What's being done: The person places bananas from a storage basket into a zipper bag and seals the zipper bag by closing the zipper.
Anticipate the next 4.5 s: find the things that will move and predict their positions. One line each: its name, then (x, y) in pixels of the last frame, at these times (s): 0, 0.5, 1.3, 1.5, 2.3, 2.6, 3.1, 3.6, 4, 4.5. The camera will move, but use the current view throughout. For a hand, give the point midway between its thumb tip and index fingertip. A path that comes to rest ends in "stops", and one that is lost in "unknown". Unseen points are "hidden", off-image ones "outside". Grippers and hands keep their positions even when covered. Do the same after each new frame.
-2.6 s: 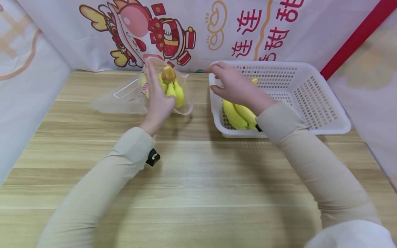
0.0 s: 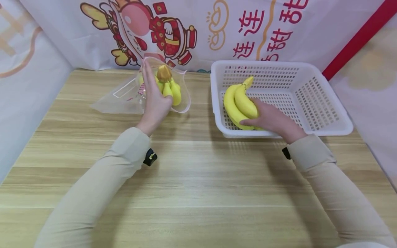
banana bunch with yellow stem: (241, 105) (240, 105) (240, 104) (240, 104) (242, 104) (242, 102) (246, 94) (249, 79) (240, 67) (210, 74)
right hand: (241, 111) (241, 115) (243, 113) (243, 111) (243, 108) (244, 107) (247, 101) (250, 89) (241, 79) (216, 87)

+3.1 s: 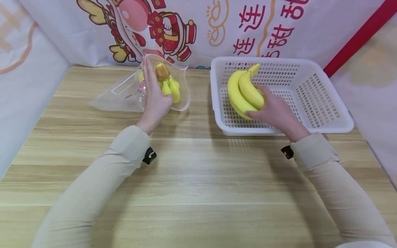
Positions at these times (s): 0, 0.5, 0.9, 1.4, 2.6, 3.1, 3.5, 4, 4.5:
clear plastic zipper bag: (140, 88) (140, 88) (140, 88) (140, 88) (135, 87) (133, 87) stops
banana bunch with brown stem: (164, 83) (164, 83) (164, 83) (164, 83) (164, 83) (164, 83) (164, 83) (164, 83) (139, 76)
banana bunch with yellow stem: (245, 92) (248, 77) (239, 65) (208, 70) (184, 82) (180, 81) (186, 84) (193, 88) (190, 88)
right hand: (246, 99) (250, 87) (240, 77) (215, 85) (194, 97) (191, 93) (200, 88) (206, 82) (203, 78)

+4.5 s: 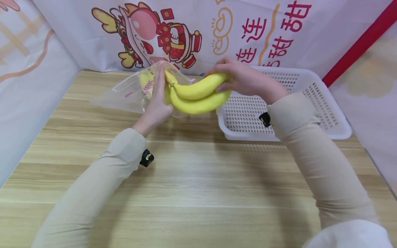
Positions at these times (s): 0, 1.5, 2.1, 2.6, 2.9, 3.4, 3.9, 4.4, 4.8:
clear plastic zipper bag: (141, 90) (141, 87) (138, 86) (142, 87) (142, 86) (140, 83) (137, 82) (137, 83) (155, 78)
banana bunch with brown stem: (148, 81) (138, 84) (134, 84) (137, 85) (137, 84) (135, 83) (132, 82) (133, 87) (163, 72)
banana bunch with yellow stem: (196, 93) (183, 86) (182, 87) (182, 92) (182, 92) (179, 87) (177, 84) stops
left hand: (163, 85) (166, 80) (161, 76) (167, 77) (168, 77) (163, 70) (160, 67) stops
right hand: (208, 83) (191, 79) (191, 83) (184, 89) (183, 88) (181, 75) (178, 75) (177, 75) (182, 70)

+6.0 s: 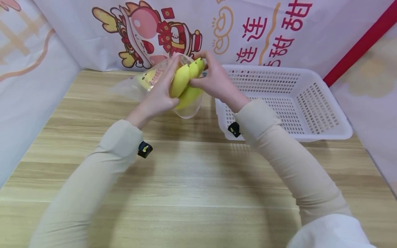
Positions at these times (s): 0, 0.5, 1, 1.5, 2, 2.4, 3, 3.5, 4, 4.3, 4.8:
clear plastic zipper bag: (153, 83) (152, 85) (154, 85) (155, 85) (156, 80) (163, 72) (167, 82) (174, 84) (173, 79) (170, 77) (172, 74)
banana bunch with brown stem: (150, 78) (147, 80) (145, 77) (143, 77) (151, 87) (148, 86) (188, 93) (196, 91) (194, 88) (192, 88) (190, 89)
banana bunch with yellow stem: (185, 83) (180, 86) (179, 85) (177, 83) (171, 80) (168, 73) (158, 70) (162, 85) (162, 80) (158, 76) (159, 75)
left hand: (175, 77) (164, 75) (162, 70) (162, 67) (149, 52) (142, 38) (142, 45) (140, 72) (130, 69) (125, 61) (127, 52)
right hand: (188, 70) (186, 73) (185, 72) (179, 72) (178, 68) (194, 67) (187, 72) (193, 67) (196, 60) (196, 56) (196, 52)

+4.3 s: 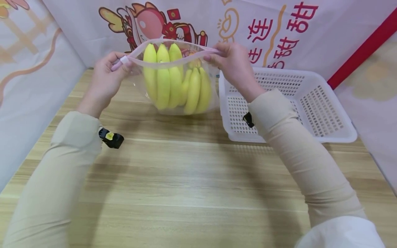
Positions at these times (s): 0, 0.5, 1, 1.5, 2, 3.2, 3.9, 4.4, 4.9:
clear plastic zipper bag: (175, 78) (176, 75) (179, 74) (183, 76) (183, 80) (182, 86) (182, 87) (181, 87) (179, 86)
banana bunch with brown stem: (196, 88) (195, 90) (197, 89) (203, 89) (205, 97) (203, 102) stops
banana bunch with yellow stem: (163, 76) (164, 75) (167, 75) (173, 77) (177, 83) (174, 89) stops
left hand: (131, 61) (133, 52) (139, 48) (151, 48) (160, 49) (154, 54) (158, 57) (149, 52) (142, 50)
right hand: (201, 57) (200, 53) (205, 42) (193, 28) (164, 49) (167, 58) (156, 62) (163, 64) (165, 63)

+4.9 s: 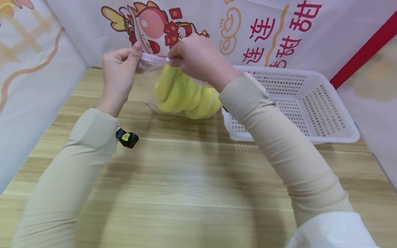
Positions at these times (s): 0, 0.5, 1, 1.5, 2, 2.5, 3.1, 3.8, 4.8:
left hand: (143, 50) (159, 57) (157, 58) (152, 59) (166, 62) (164, 64) (158, 66) stops
right hand: (166, 63) (167, 63) (167, 66) (172, 67) (172, 66) (171, 70) (178, 71) (183, 73) (189, 72)

